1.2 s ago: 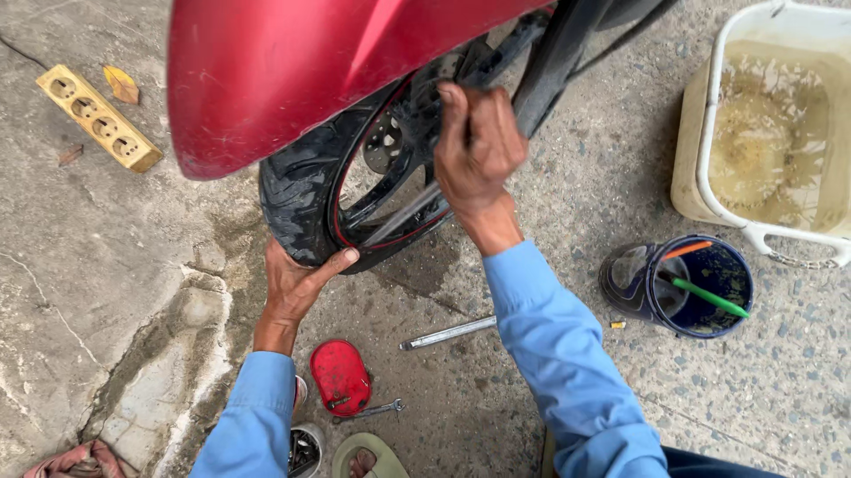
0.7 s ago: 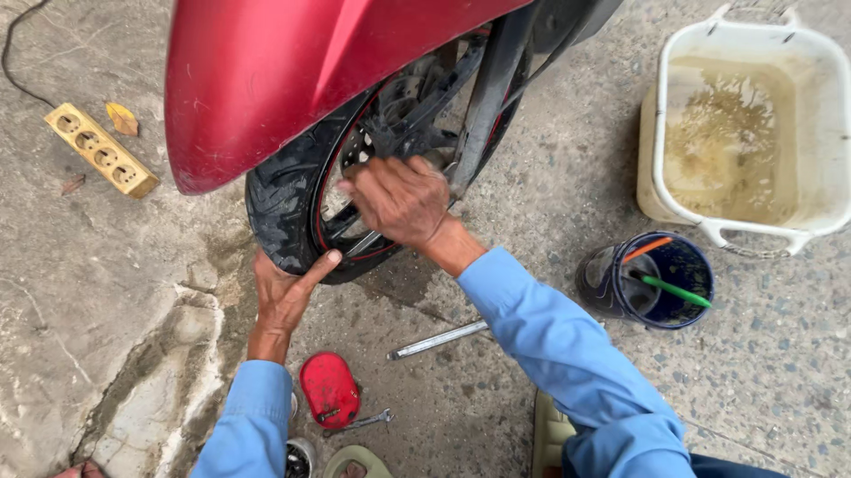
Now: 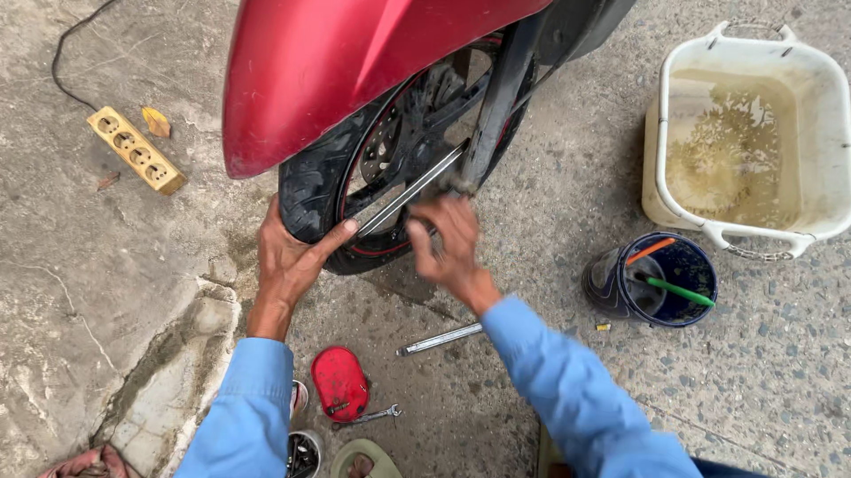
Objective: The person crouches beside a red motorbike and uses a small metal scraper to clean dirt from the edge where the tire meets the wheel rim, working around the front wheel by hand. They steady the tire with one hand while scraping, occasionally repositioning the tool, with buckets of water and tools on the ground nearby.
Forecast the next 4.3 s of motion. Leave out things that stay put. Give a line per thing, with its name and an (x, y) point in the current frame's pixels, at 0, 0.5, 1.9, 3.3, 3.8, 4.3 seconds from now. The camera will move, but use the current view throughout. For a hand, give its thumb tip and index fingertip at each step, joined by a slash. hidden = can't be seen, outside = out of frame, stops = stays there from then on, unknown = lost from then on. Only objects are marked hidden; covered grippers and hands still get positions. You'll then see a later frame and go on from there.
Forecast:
flat metal tire lever (scraper): (444, 339) (451, 350) (626, 196) (371, 315) (347, 312) (362, 311)
left hand: (353, 224)/(316, 189) (356, 214)/(315, 167) (355, 263)/(326, 219) (362, 274)/(350, 247) stops
right hand: (405, 224)/(409, 210) (460, 343)/(463, 335) (604, 223)/(607, 226) (376, 342)/(373, 324) (336, 324)/(333, 307) (364, 333)/(356, 319)

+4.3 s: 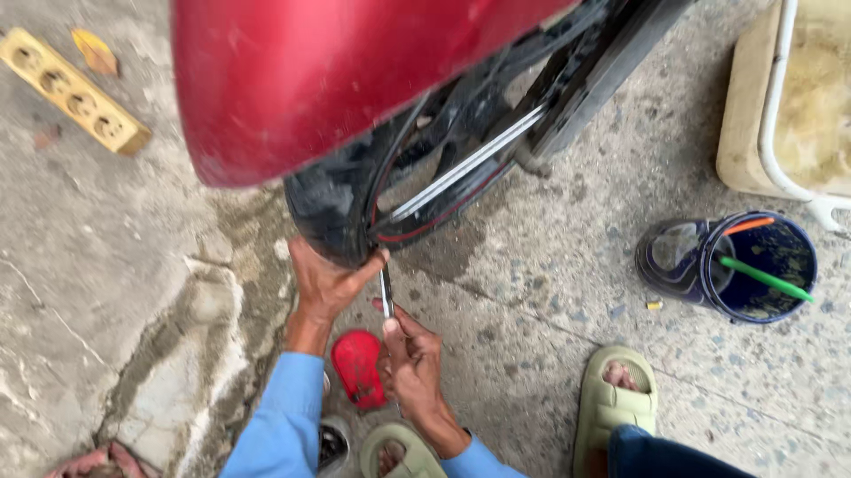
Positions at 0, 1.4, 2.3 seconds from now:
flat metal tire lever (scraper): (387, 297) (427, 298) (526, 265)
left hand: (385, 252)/(370, 227) (398, 193)/(368, 181) (415, 215)/(379, 202)
right hand: (389, 320)/(377, 301) (528, 313)/(475, 295) (665, 268)/(615, 206)

